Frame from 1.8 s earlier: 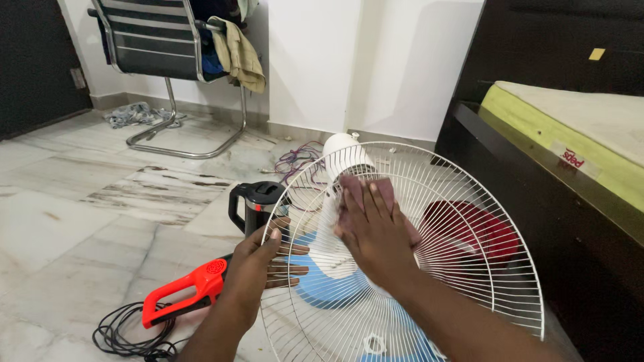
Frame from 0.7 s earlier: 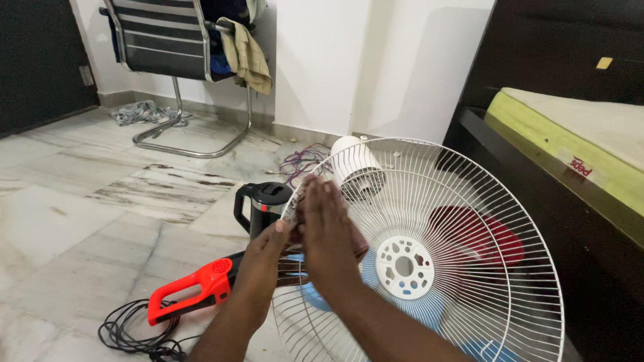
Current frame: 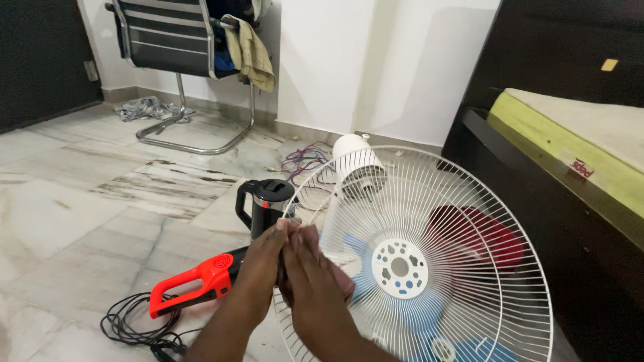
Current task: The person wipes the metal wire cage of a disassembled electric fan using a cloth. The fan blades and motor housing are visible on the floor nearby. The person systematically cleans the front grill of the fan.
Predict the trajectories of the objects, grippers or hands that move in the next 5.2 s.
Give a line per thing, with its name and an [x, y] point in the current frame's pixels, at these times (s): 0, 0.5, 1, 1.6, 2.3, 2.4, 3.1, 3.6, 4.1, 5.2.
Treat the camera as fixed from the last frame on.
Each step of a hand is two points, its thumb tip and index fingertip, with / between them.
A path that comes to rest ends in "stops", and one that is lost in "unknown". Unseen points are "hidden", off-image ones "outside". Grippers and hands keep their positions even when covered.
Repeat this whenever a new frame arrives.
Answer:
white wire fan grille: [401, 267] [396, 242] [408, 249] [394, 212] [371, 200] [384, 212] [378, 219] [378, 215] [375, 212] [353, 192]
mauve cleaning cloth: [316, 261] [305, 261] [316, 234] [309, 258] [319, 275] [316, 273] [329, 266] [331, 262] [388, 245] [371, 254]
left hand: [279, 223]/[299, 226] [260, 218]/[279, 212] [274, 210]/[296, 201] [255, 200]/[277, 195] [245, 200]/[261, 194] [258, 201]/[271, 196] [260, 205]/[273, 203] [258, 205]/[271, 200] [254, 203]/[269, 199] [234, 203]/[249, 200]
right hand: [292, 281]/[290, 237] [282, 290]/[273, 244] [305, 244]/[298, 198] [289, 281]/[273, 237] [299, 302]/[274, 267] [288, 299]/[272, 259] [311, 305]/[298, 265] [305, 306]/[305, 256] [354, 272]/[370, 228] [362, 279]/[355, 250]

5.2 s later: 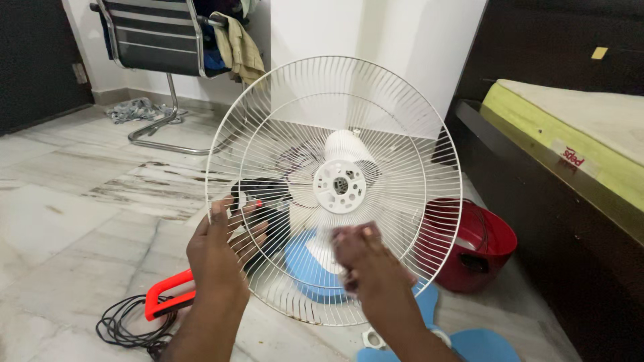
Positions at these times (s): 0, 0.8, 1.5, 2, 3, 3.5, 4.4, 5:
white wire fan grille: [339, 187] [338, 188] [334, 182] [345, 190] [332, 190] [331, 192] [327, 203] [334, 193]
mauve cleaning cloth: [360, 249] [356, 278] [345, 279] [300, 303] [367, 282] [335, 301] [300, 327] [295, 315]
left hand: [216, 203]/[233, 199] [220, 203]/[234, 198] [213, 206]/[227, 200] [223, 209]/[237, 203] [211, 200]/[225, 198] [214, 205]/[226, 202] [214, 210]/[227, 214] [255, 238]/[268, 236]
right hand: [352, 275]/[345, 246] [349, 287]/[339, 287] [346, 287]/[336, 281] [313, 300]/[301, 297] [372, 285]/[363, 277] [341, 309]/[326, 297] [322, 344]/[311, 317] [320, 328]/[309, 304]

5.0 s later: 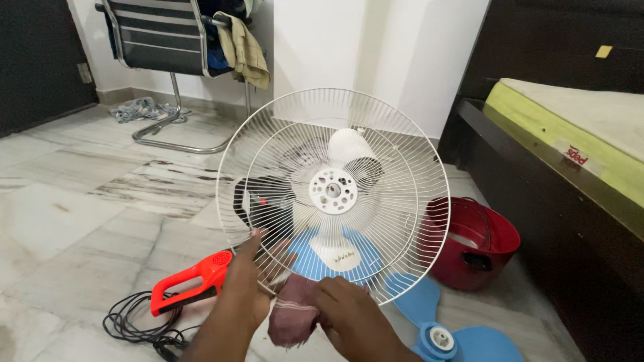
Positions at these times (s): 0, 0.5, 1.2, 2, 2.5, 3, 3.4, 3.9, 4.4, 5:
mauve cleaning cloth: [295, 311] [343, 293] [349, 294] [316, 318] [361, 291] [310, 321] [313, 314] [302, 320] [294, 312] [314, 307]
left hand: [256, 236]/[269, 233] [229, 231]/[259, 235] [215, 228]/[253, 233] [228, 226]/[257, 232] [218, 220]/[244, 222] [229, 220]/[253, 224] [224, 216]/[244, 220] [234, 216]/[257, 219] [252, 231]/[255, 216] [272, 254]/[282, 250]
right hand: [319, 324]/[308, 300] [370, 296]/[349, 281] [369, 286]/[350, 275] [341, 314]/[318, 300] [375, 285]/[356, 275] [329, 316]/[313, 304] [337, 316]/[318, 298] [328, 325]/[315, 298] [327, 318]/[313, 306] [345, 297]/[332, 288]

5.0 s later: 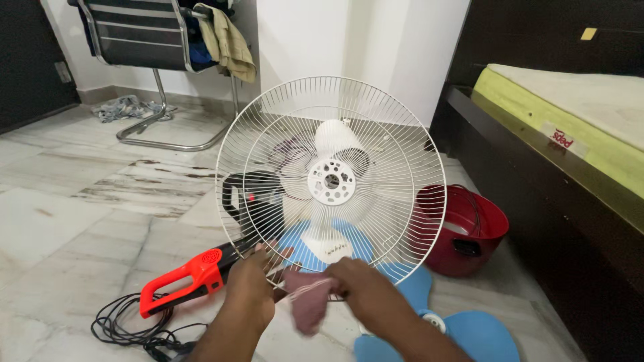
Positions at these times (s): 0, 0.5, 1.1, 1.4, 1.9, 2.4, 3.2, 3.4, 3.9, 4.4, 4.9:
white wire fan grille: [331, 182] [340, 196] [322, 188] [328, 194] [318, 186] [314, 184] [324, 193] [323, 194] [328, 197] stops
mauve cleaning cloth: [309, 299] [289, 298] [308, 305] [300, 316] [294, 306] [336, 289] [294, 295] [309, 291] [287, 288] [308, 246] [305, 228]
left hand: [265, 248]/[275, 244] [267, 258]/[271, 248] [249, 251]/[253, 244] [247, 247]/[251, 239] [240, 245]/[242, 238] [235, 243]/[241, 233] [238, 243]/[245, 238] [232, 242]/[247, 242] [233, 243]/[252, 244] [228, 239]/[257, 243] [228, 237]/[256, 244]
right hand: [340, 288]/[327, 279] [320, 307]/[298, 293] [337, 304]/[311, 281] [315, 308]/[290, 290] [313, 305]/[289, 285] [330, 273]/[317, 283] [317, 301]/[293, 284] [323, 291]/[305, 283] [308, 301]/[289, 294] [332, 266]/[317, 244] [328, 247]/[315, 224]

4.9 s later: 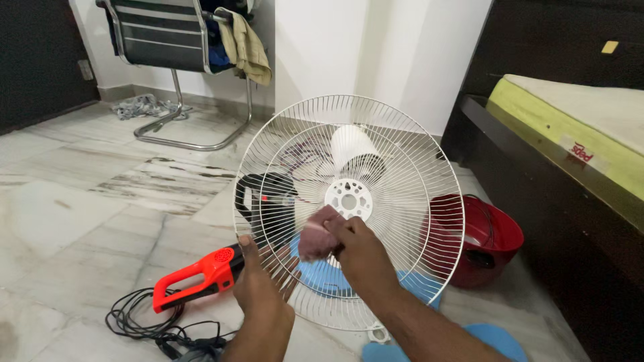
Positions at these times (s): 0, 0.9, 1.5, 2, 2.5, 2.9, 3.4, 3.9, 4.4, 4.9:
white wire fan grille: [348, 203] [352, 205] [348, 206] [343, 206] [342, 207] [343, 204] [343, 204] [337, 201] [338, 201] [338, 192]
mauve cleaning cloth: [320, 233] [284, 248] [305, 284] [312, 288] [361, 261] [340, 287] [329, 300] [341, 302] [325, 312] [312, 309]
left hand: [245, 240]/[271, 248] [254, 247]/[273, 250] [251, 247]/[267, 245] [245, 247]/[270, 249] [244, 245]/[270, 252] [244, 242]/[270, 250] [242, 239]/[268, 247] [240, 238]/[265, 244] [242, 237]/[260, 241] [279, 257]/[292, 254]
right hand: [343, 253]/[330, 230] [299, 270]/[285, 256] [318, 285]/[310, 278] [326, 291]/[322, 286] [377, 283]/[365, 241] [360, 290]/[340, 273] [351, 310]/[332, 297] [359, 310]/[343, 296] [343, 332]/[326, 304] [335, 317]/[327, 305]

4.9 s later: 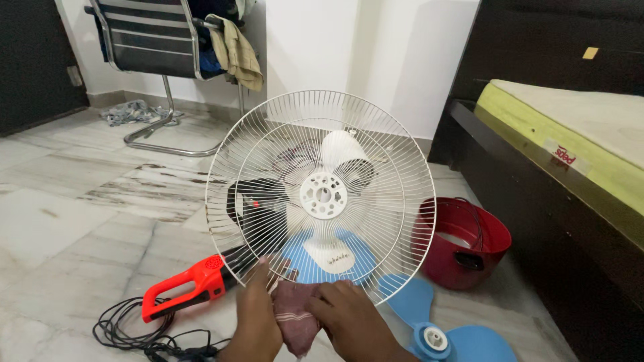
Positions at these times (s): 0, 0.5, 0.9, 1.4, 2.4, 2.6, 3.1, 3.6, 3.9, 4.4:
white wire fan grille: [323, 196] [322, 195] [323, 202] [330, 210] [327, 204] [329, 205] [324, 202] [327, 197] [327, 191] [332, 205]
mauve cleaning cloth: [297, 314] [315, 301] [338, 304] [299, 308] [354, 263] [311, 302] [351, 298] [321, 304] [344, 274] [354, 238]
left hand: [264, 262]/[278, 259] [266, 269]/[279, 265] [246, 265]/[269, 262] [238, 266]/[266, 267] [239, 266]/[271, 266] [240, 264]/[274, 261] [233, 262]/[266, 262] [232, 246]/[262, 250] [227, 230]/[260, 239] [222, 215]/[257, 231]
right hand: [320, 322]/[311, 310] [338, 306]/[324, 282] [360, 299]/[342, 285] [324, 323]/[302, 308] [377, 287]/[360, 251] [327, 294]/[310, 292] [344, 301]/[340, 291] [332, 304]/[305, 296] [365, 282]/[347, 261] [364, 258]/[357, 234]

